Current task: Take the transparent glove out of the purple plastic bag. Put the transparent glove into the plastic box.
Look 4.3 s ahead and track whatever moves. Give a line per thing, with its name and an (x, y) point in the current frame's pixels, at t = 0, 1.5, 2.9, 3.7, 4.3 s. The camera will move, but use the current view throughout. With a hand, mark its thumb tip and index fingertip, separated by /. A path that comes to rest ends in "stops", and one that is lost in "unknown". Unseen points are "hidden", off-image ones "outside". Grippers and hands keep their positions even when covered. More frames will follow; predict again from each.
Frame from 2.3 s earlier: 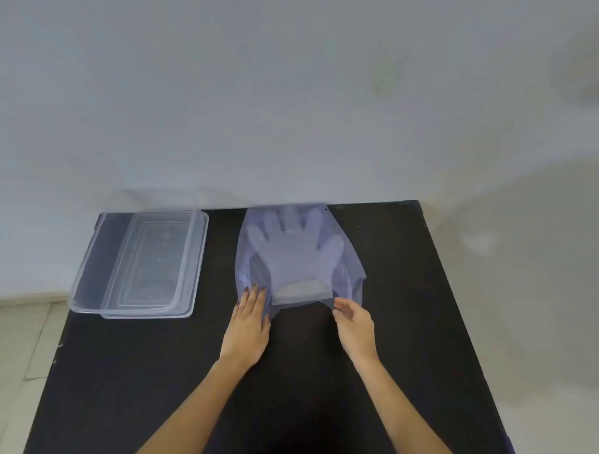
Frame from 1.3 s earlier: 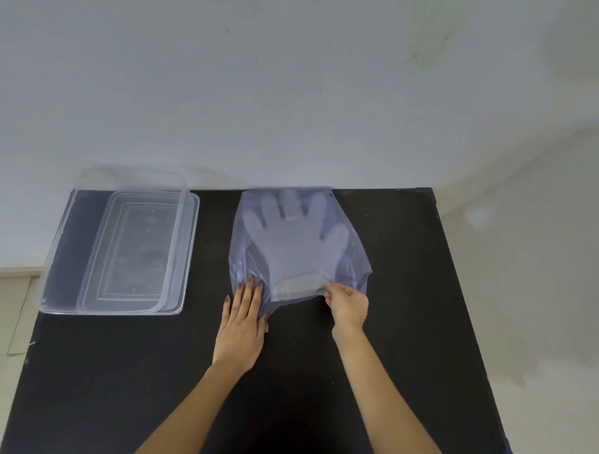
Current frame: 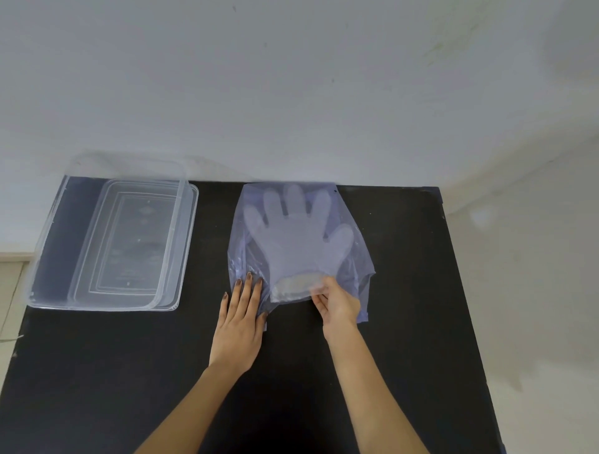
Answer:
transparent plastic glove: (297, 246) (306, 297) (336, 387) (315, 400) (312, 397)
left hand: (261, 314)/(255, 280) (264, 310)/(257, 279) (294, 405)/(288, 358) (285, 433)/(270, 397) (278, 446)/(270, 416)
right hand: (318, 283)/(321, 284) (328, 333)/(329, 331) (376, 398)/(377, 380) (362, 419)/(363, 404) (364, 422)/(362, 416)

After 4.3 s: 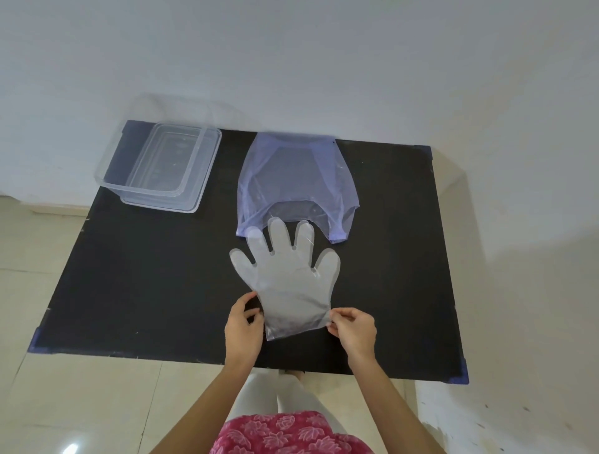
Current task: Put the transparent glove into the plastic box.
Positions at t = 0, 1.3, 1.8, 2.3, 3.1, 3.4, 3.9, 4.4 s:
transparent plastic glove: (290, 283) (280, 283) (286, 278) (291, 289) (261, 263) (208, 216) (127, 126) (110, 51)
left hand: (258, 313)/(255, 292) (252, 315)/(259, 307) (270, 297)/(267, 274) (269, 309)/(265, 284) (218, 262)/(221, 247) (166, 218)/(166, 202) (84, 111)/(88, 96) (72, 50)/(67, 8)
right hand: (334, 314)/(333, 311) (314, 288)/(312, 285) (325, 286)/(320, 281) (322, 299)/(323, 287) (289, 246)/(291, 218) (237, 198)/(243, 173) (162, 125)/(176, 110) (138, 69)/(167, 46)

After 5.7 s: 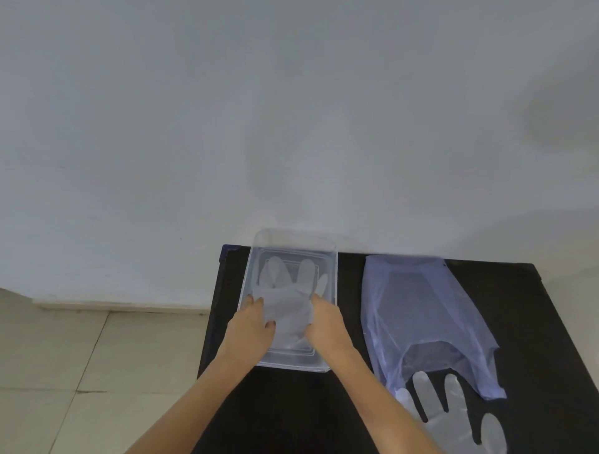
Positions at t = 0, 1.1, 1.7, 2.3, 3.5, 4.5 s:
left hand: (274, 316)/(264, 295) (286, 322)/(285, 289) (292, 312)/(295, 275) (297, 315)/(298, 263) (312, 334)/(322, 308) (393, 429)/(400, 414)
right hand: (303, 318)/(301, 306) (297, 325)/(301, 309) (332, 318)/(342, 295) (324, 319)/(334, 296) (326, 317)/(336, 301) outside/(466, 430)

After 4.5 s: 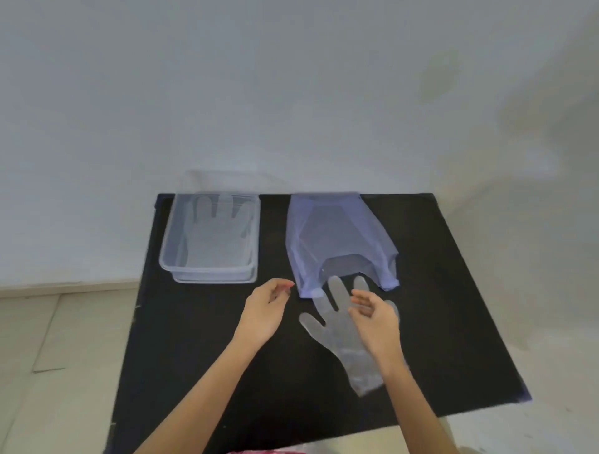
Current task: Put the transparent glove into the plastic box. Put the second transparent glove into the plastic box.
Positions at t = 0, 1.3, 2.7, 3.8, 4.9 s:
transparent plastic glove: (344, 334) (351, 335) (304, 324) (205, 169) (220, 227)
left hand: (287, 290)/(296, 283) (342, 374)/(339, 358) (282, 337)/(277, 313) (174, 179)/(146, 134) (194, 241)/(186, 202)
right hand: (350, 309)/(351, 294) (391, 356)/(389, 355) (333, 297)/(329, 280) (234, 176)/(242, 149) (230, 241)/(229, 235)

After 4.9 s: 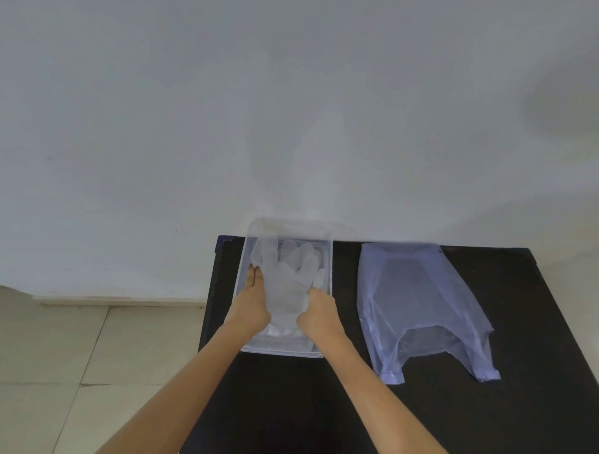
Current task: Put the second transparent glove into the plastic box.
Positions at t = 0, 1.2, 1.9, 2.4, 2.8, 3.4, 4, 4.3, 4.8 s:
transparent plastic glove: (286, 284) (289, 292) (285, 289) (284, 289) (284, 290) (286, 293) stops
left hand: (262, 307)/(254, 259) (276, 319)/(281, 285) (306, 314)/(311, 285) (305, 319)/(317, 298) (305, 321)/(318, 295) (292, 309)/(283, 268) (293, 309)/(294, 251) (294, 309)/(293, 249) (295, 302)/(294, 242)
right hand: (303, 312)/(300, 302) (330, 294)/(324, 278) (328, 300)/(332, 287) stops

